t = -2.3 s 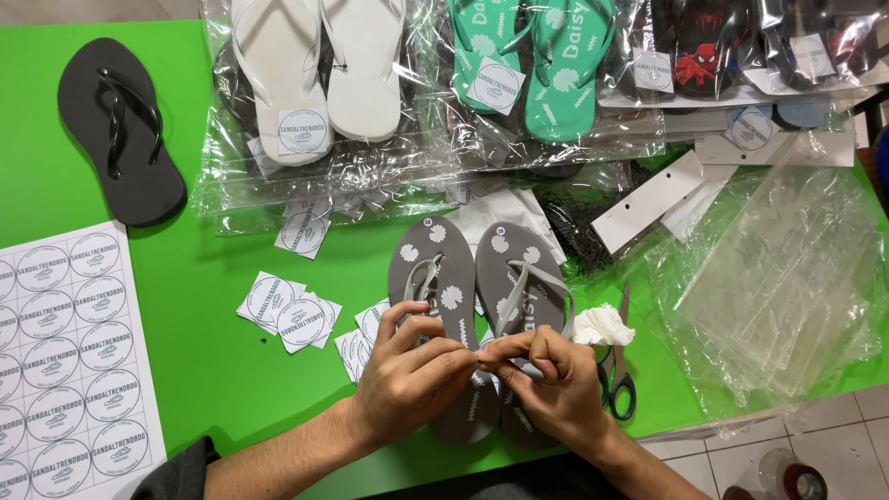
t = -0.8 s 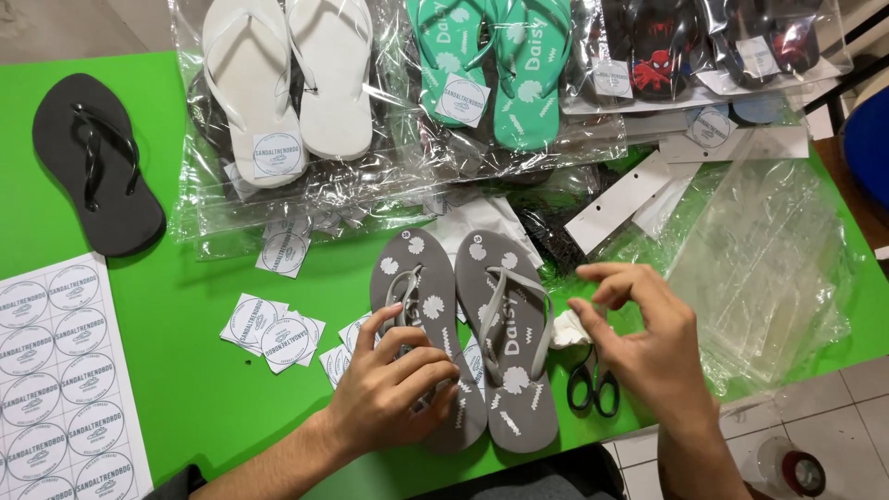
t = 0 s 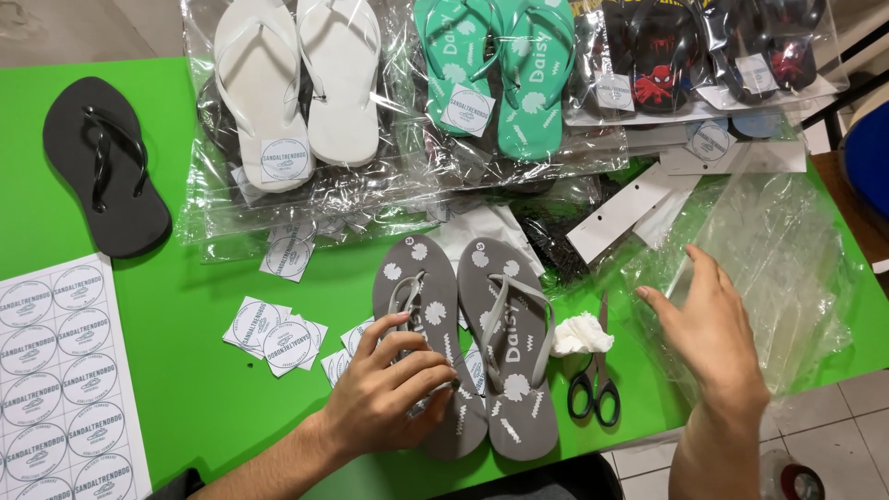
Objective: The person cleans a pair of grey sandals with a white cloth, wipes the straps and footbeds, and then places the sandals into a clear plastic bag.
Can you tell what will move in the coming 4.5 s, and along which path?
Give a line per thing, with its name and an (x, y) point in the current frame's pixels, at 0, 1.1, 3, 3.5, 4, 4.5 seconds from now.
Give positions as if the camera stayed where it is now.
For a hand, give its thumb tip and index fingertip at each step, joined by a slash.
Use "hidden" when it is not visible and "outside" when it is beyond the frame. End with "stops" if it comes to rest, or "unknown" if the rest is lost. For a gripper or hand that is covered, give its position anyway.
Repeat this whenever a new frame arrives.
clear plastic bag: (743, 282) (731, 282) (754, 201) (756, 205) (761, 212) (529, 209)
left hand: (449, 384)/(449, 376) (449, 379)/(450, 376) (447, 383)/(448, 380) (446, 384)/(446, 379) (472, 420)/(444, 330) (408, 402)/(406, 303)
right hand: (640, 290)/(696, 245) (678, 303)/(727, 275) outside unknown

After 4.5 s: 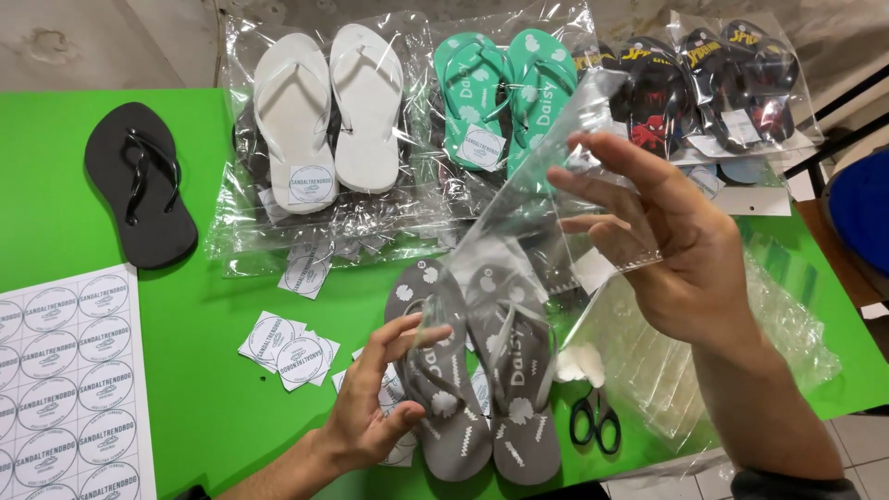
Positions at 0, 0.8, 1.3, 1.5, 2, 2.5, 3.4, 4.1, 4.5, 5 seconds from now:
clear plastic bag: (542, 229) (550, 247) (617, 283) (649, 306) (623, 372) (635, 378) (639, 378) (497, 212) (492, 214) (451, 238)
left hand: (420, 409)/(418, 317) (417, 364)/(420, 348) (405, 340)/(398, 336) (398, 327)/(384, 326) (317, 281)/(374, 282) (454, 376)/(441, 352) (479, 393)/(494, 382) (373, 121)/(387, 89) (507, 327)/(506, 277) (435, 362)/(428, 307)
right hand: (597, 230)/(605, 144) (640, 217)/(617, 192) (811, 343)/(760, 290) (875, 440)/(841, 412) outside/(818, 454) (780, 445)/(767, 384) (785, 403)/(754, 374) (664, 371)/(645, 299) (519, 389)/(519, 289) (556, 396)/(529, 332)

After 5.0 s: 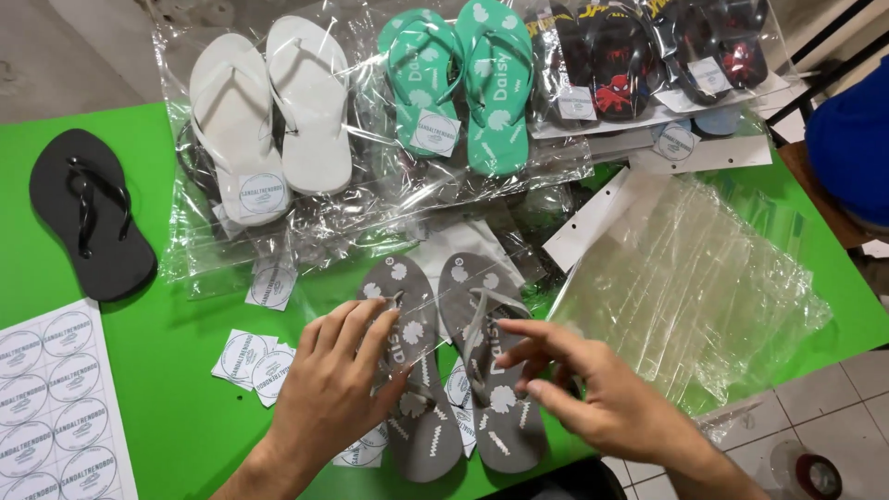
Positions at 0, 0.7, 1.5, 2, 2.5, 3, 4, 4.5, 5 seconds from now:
clear plastic bag: (410, 236) (410, 240) (413, 241) (422, 259) (458, 277) (446, 286) (439, 299) (425, 300) (422, 303)
left hand: (409, 365)/(394, 310) (410, 367)/(401, 321) (409, 368)/(404, 325) (490, 314)/(493, 276) (504, 218)/(513, 214) (503, 203)/(504, 204) (463, 303)/(474, 260) (459, 310)/(478, 261) (462, 315)/(484, 266)
right hand: (532, 388)/(500, 324) (529, 281)/(535, 245) (525, 269)/(529, 257) (529, 262)/(534, 253) (537, 255)/(543, 255) (526, 285)/(525, 297) (534, 300)/(538, 270) (542, 287)/(546, 289) (529, 268)/(528, 266)

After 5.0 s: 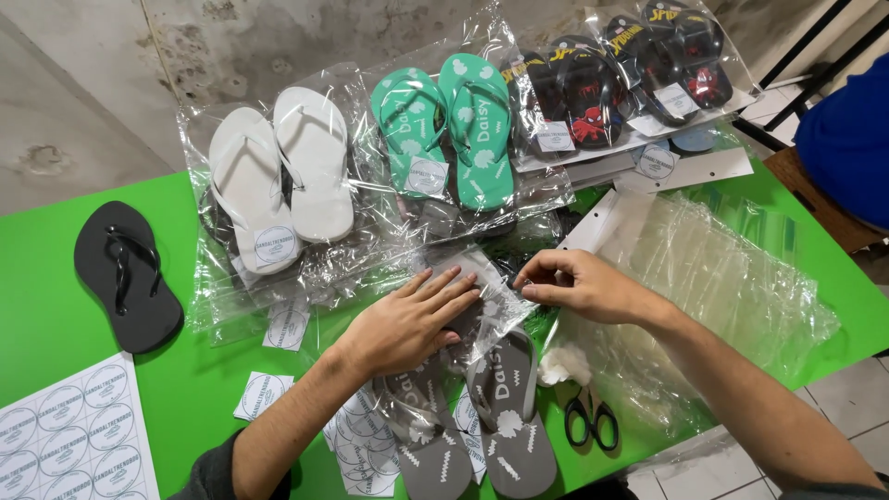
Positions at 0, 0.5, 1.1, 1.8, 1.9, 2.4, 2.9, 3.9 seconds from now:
left hand: (463, 339)/(480, 292) (466, 327)/(484, 289) (451, 324)/(482, 297) (451, 325)/(482, 298) (451, 326)/(482, 298) (452, 326)/(479, 301) (448, 325)/(467, 311) (458, 328)/(485, 297)
right hand: (520, 290)/(520, 289) (512, 326)/(516, 315) (508, 322)/(514, 316) (510, 323)/(497, 308) (503, 322)/(483, 290) (466, 358)/(471, 331) (462, 352)/(462, 335) (475, 376)/(476, 360)

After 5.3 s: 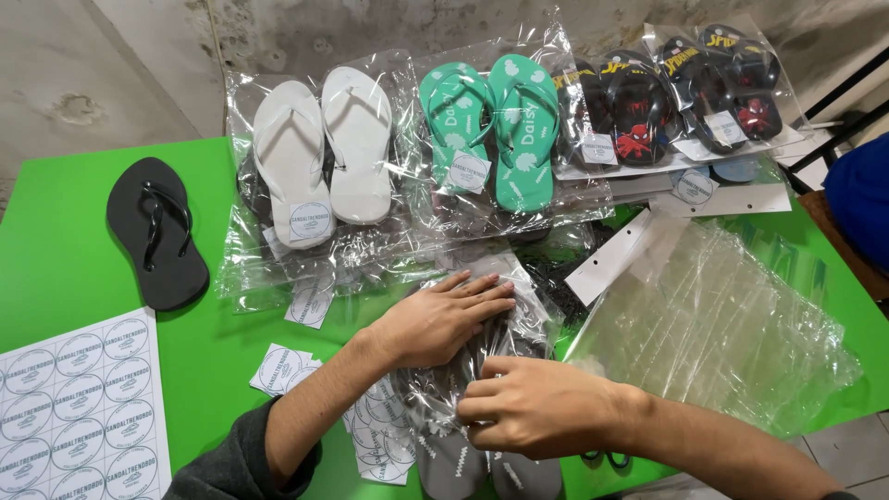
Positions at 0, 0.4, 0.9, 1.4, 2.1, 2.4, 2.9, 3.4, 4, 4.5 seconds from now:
clear plastic bag: (456, 347) (459, 348) (456, 350) (458, 354) (466, 362) (466, 359) (466, 359) (466, 366) stops
right hand: (479, 432)/(495, 435) (475, 431)/(495, 403) (477, 432)/(481, 400) (453, 428)/(449, 432) (467, 475)/(483, 476) (444, 481)/(448, 445) (426, 463)/(446, 454) (435, 464)/(451, 456) (457, 477)/(436, 478) (525, 410)/(524, 410)

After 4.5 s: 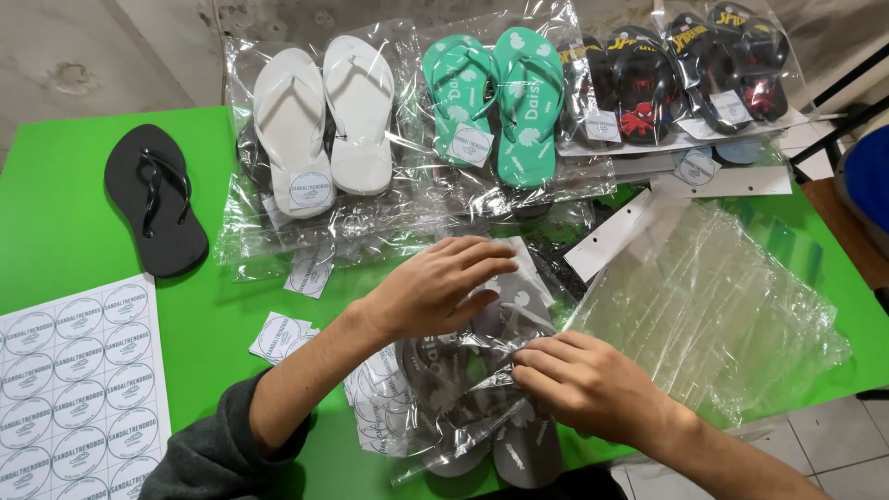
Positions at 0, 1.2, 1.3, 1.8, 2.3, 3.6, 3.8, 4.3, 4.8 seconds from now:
pair of grey Daisy flip-flops: (478, 369) (478, 369) (478, 369) (476, 368) (476, 362) (504, 349) (516, 342) (544, 359) (546, 380)
clear plastic bag: (465, 340) (467, 164) (459, 141) (432, 136) (431, 136) (470, 116) stops
left hand: (497, 298)/(517, 266) (451, 248)/(485, 198) (442, 252)/(488, 193) (417, 252)/(482, 185) (414, 250)/(480, 187) (471, 282)/(494, 207) (466, 306)/(493, 208) (426, 278)/(488, 201) (426, 276)/(495, 207)
right hand: (521, 377)/(520, 377) (537, 299)/(518, 243) (539, 302)/(510, 259) (483, 404)/(479, 357) (453, 388)/(473, 372) (556, 394)/(551, 386) (561, 382)/(560, 370) (575, 379)/(580, 381) (587, 415)/(595, 412)

